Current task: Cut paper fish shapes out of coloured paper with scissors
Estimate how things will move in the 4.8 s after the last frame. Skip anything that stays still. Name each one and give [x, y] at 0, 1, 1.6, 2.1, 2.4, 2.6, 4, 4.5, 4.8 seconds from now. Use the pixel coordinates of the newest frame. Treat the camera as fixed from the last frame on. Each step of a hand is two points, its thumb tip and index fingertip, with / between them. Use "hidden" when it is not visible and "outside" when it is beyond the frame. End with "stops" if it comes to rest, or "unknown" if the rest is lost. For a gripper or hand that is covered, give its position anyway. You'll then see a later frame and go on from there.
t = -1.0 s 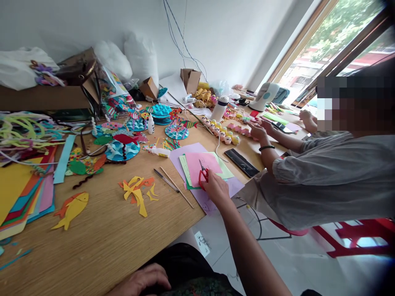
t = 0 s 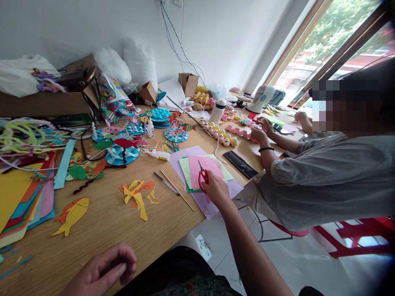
red-handled scissors: [202, 174] [214, 176] [211, 175] [180, 186] [160, 205] [147, 208] [129, 163] [127, 177] [117, 169]
pink paper with fish drawings: [203, 169] [202, 171] [195, 173] [153, 190] [134, 206] [121, 215] [72, 209] [60, 202] [65, 202]
left hand: [125, 258]/[129, 266] [192, 181]/[189, 173] [196, 179]/[192, 182] [109, 180]/[135, 180] [100, 201]/[120, 194] [109, 208]/[110, 208] [50, 229]/[56, 212] [41, 209]/[11, 195] [57, 222]/[57, 203]
right hand: [205, 183]/[203, 178] [205, 180]/[209, 180] [199, 179]/[204, 180] [178, 195]/[182, 192] [165, 207]/[166, 207] [155, 205]/[154, 208] [113, 182]/[125, 172] [103, 190]/[120, 181] [90, 193]/[110, 175]

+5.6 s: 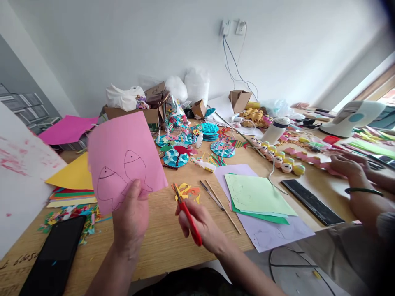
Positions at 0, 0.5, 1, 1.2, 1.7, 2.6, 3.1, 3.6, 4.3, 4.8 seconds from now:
red-handled scissors: [186, 213] [176, 214] [177, 213] [177, 212] [178, 211] [182, 207] [184, 206] [183, 206] [188, 211] [185, 208]
pink paper with fish drawings: [123, 164] [131, 170] [135, 171] [137, 172] [140, 173] [152, 180] [154, 181] [155, 182] [153, 184] [154, 187]
left hand: [143, 175]/[120, 159] [150, 174]/[133, 160] [156, 178]/[137, 164] [157, 178]/[139, 165] [156, 179]/[141, 166] [165, 186]/[157, 176] [169, 189]/[160, 177] [169, 191]/[158, 178] [167, 191]/[152, 176] [168, 193]/[156, 179]
right hand: [174, 211]/[183, 220] [166, 212]/[172, 223] [166, 209]/[173, 221] [167, 206]/[174, 220] [169, 205]/[173, 221] [172, 200]/[171, 215] [174, 200]/[173, 213] [176, 198]/[173, 213] [181, 207]/[183, 222] [176, 202]/[175, 216]

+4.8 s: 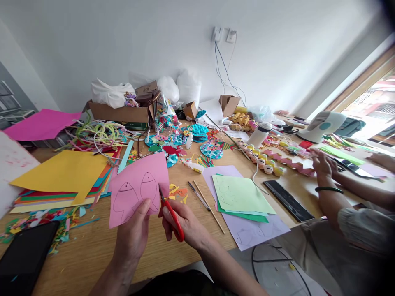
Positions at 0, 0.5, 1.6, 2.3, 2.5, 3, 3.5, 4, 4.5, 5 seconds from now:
red-handled scissors: [170, 210] [169, 211] [172, 206] [175, 205] [175, 205] [174, 209] [194, 208] [191, 190] [186, 189] [185, 192]
pink paper with fish drawings: [137, 188] [137, 186] [146, 190] [150, 191] [151, 191] [148, 195] [149, 193] [152, 199] [153, 180] [137, 193]
left hand: [152, 195]/[141, 180] [150, 194]/[135, 181] [158, 199]/[146, 185] [162, 203]/[150, 187] [162, 204]/[151, 188] [154, 200]/[141, 184] [137, 197]/[134, 190] [141, 197]/[140, 184] [123, 205]/[134, 186] [150, 195]/[148, 194]
right hand: [160, 204]/[159, 219] [160, 206]/[160, 221] [163, 199]/[165, 216] [165, 198]/[169, 215] [167, 199]/[169, 215] [167, 202]/[165, 216] [189, 209]/[189, 221] [180, 199]/[185, 195] [171, 194]/[178, 191] [167, 200]/[176, 195]

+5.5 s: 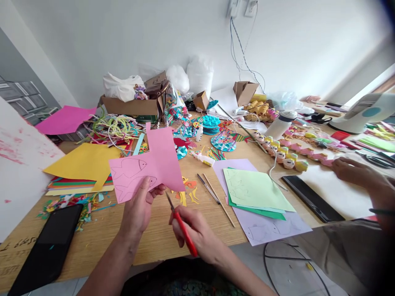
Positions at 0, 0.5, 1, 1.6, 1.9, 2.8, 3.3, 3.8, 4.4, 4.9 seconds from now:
red-handled scissors: [178, 220] [178, 212] [178, 206] [179, 205] [180, 205] [184, 205] [186, 206] [185, 205] [186, 204] [209, 196]
pink paper with fish drawings: [139, 174] [146, 175] [150, 175] [152, 179] [153, 180] [157, 189] [160, 193] [160, 196] [162, 199] [168, 195]
L-shaped pink paper offcut: hidden hidden hidden hidden hidden hidden hidden hidden [191, 182] [194, 202]
left hand: [154, 175]/[153, 174] [159, 178]/[155, 172] [163, 179]/[159, 174] [165, 182]/[160, 173] [167, 182]/[159, 173] [169, 191]/[165, 184] [170, 196]/[167, 190] [172, 201]/[166, 194] [174, 205]/[165, 198] unknown
right hand: [172, 216]/[182, 231] [167, 207]/[174, 219] [168, 200]/[171, 214] [168, 202]/[172, 214] [172, 200]/[173, 215] [177, 198]/[174, 212] [178, 199]/[176, 214] [178, 197]/[178, 213] [180, 196]/[179, 213] [197, 198]/[203, 204]

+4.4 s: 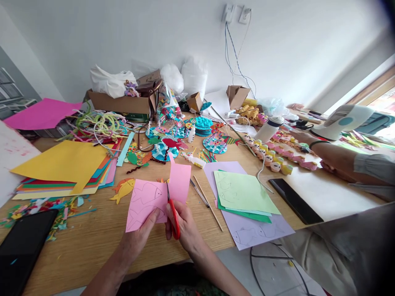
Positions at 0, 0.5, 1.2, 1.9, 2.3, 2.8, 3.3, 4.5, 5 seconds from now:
red-handled scissors: [173, 209] [197, 199] [205, 199] [206, 190] [182, 195] [181, 201] [191, 208] [187, 186] [170, 220]
pink paper with fish drawings: [147, 203] [155, 199] [163, 194] [141, 187] [128, 188] outside hidden [153, 176] [149, 176]
L-shaped pink paper offcut: [179, 185] [182, 206] [186, 200] [191, 197] [169, 207] [72, 146] [83, 158] stops
right hand: [166, 200]/[165, 218] [184, 201]/[191, 207] [196, 201]/[199, 201] [190, 200]/[197, 193] [166, 213]/[178, 202] [168, 207]/[174, 207] [180, 213]/[183, 213] [175, 190]/[181, 194] [162, 215]/[171, 229]

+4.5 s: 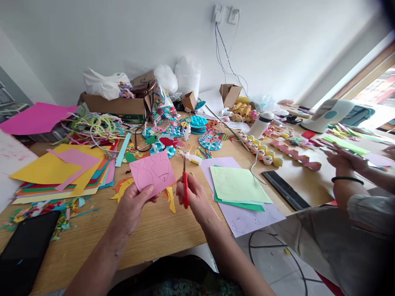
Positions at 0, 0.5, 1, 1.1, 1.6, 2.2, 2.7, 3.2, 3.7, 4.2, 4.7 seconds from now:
red-handled scissors: [185, 181] [171, 212] [168, 210] [168, 211] [168, 214] [167, 213] [168, 215] [168, 215] [169, 216] stops
pink paper with fish drawings: [152, 173] [149, 173] [151, 175] [151, 175] [147, 180] [152, 184] [155, 189] [157, 192] [157, 194] [158, 195] [154, 196]
left hand: [159, 187]/[156, 184] [155, 185]/[153, 182] [155, 188]/[155, 188] [155, 188]/[154, 191] [152, 193]/[147, 201] [156, 197]/[153, 197] [155, 195]/[152, 203] [160, 199]/[158, 200] [160, 201]/[156, 208] [158, 198]/[155, 204] [158, 200]/[160, 197]
right hand: [174, 184]/[179, 188] [163, 208]/[172, 220] [161, 205]/[170, 218] [162, 206]/[171, 219] [161, 212]/[166, 223] [160, 210]/[168, 223] [160, 212]/[166, 224] [161, 211]/[167, 225] [160, 213]/[166, 226] [161, 214]/[165, 229] [160, 217]/[164, 231]

